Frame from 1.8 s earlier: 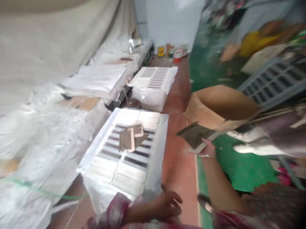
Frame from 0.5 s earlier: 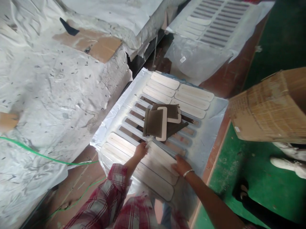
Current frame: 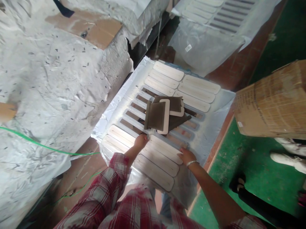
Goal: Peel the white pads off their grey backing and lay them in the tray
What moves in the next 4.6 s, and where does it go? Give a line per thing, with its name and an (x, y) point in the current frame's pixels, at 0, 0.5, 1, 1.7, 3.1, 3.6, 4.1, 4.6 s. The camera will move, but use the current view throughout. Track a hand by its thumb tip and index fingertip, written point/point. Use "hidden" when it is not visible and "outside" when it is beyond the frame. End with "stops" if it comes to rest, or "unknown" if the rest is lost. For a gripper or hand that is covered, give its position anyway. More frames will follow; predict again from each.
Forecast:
white pad with grey backing: (158, 116) (158, 116) (158, 116) (158, 116) (146, 119) (138, 122) (133, 119) (129, 132)
left hand: (148, 140)/(147, 142) (148, 140)/(147, 141) (148, 139)/(147, 141) (150, 142)/(147, 136) (137, 126)/(136, 125) (122, 128)/(122, 128) (129, 126)/(129, 125) (103, 127)/(113, 125)
right hand: (179, 154)/(180, 152) (179, 155)/(180, 153) (178, 154)/(180, 153) (180, 153)/(184, 151) (149, 128)/(146, 128) (144, 127)/(139, 118) (142, 126)/(135, 117) (137, 139)/(133, 129)

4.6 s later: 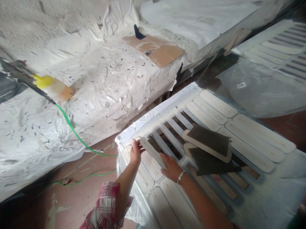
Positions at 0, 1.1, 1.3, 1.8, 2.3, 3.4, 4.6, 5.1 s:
white pad with grey backing: (153, 153) (159, 152) (159, 151) (158, 151) (157, 151) (158, 152) (162, 152) (162, 152)
white pad with grey backing: (208, 142) (208, 142) (208, 142) (208, 142) (208, 142) (208, 142) (204, 132) (207, 136)
left hand: (134, 140)/(142, 140) (147, 137)/(146, 137) (145, 137)/(144, 136) (146, 136)/(144, 136) (145, 136)/(143, 136) (153, 149)/(152, 139) (171, 155)/(166, 143) (201, 142)/(197, 144)
right hand: (163, 169)/(161, 153) (168, 158)/(168, 157) (168, 156)/(168, 155) (167, 157)/(168, 156) (166, 156)/(167, 156) (165, 157)/(171, 160) (227, 141)/(220, 136) (229, 141)/(226, 132)

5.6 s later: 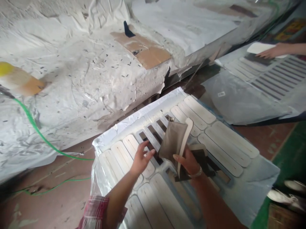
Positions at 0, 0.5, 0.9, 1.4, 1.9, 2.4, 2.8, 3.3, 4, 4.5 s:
white pad with grey backing: (175, 141) (153, 143) (148, 143) (151, 148) (150, 149) (149, 148) (151, 149) (149, 147) (149, 148) (153, 152)
white pad with grey backing: (200, 160) (200, 160) (200, 160) (200, 160) (200, 160) (200, 160) (200, 160) (200, 160) (200, 160) (208, 162)
left hand: (155, 153)/(153, 144) (138, 140)/(135, 133) (141, 137)/(141, 134) (140, 135)/(138, 134) (138, 137)/(138, 131) (135, 135)/(134, 133) (136, 135)/(134, 135) (136, 134)/(135, 134) (135, 134)/(134, 134) (147, 143)/(146, 134)
right hand: (173, 154)/(174, 138) (156, 156)/(157, 141) (149, 154)/(157, 142) (161, 162)/(165, 163) (161, 167)/(166, 166) (160, 166)/(165, 166) (161, 166)/(168, 164) (160, 165)/(165, 160) (160, 164)/(165, 159) (186, 175)/(182, 164)

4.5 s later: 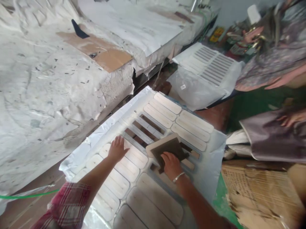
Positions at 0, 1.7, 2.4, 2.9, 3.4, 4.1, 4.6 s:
white pad with grey backing: (166, 151) (177, 170) (163, 175) (167, 183) (165, 182) (164, 181) (167, 184)
right hand: (165, 164)/(161, 156) (197, 192)/(192, 171) (170, 190)/(170, 174) (178, 192)/(178, 187) (178, 189)/(178, 185) (177, 188)/(179, 185) (180, 191)/(181, 188)

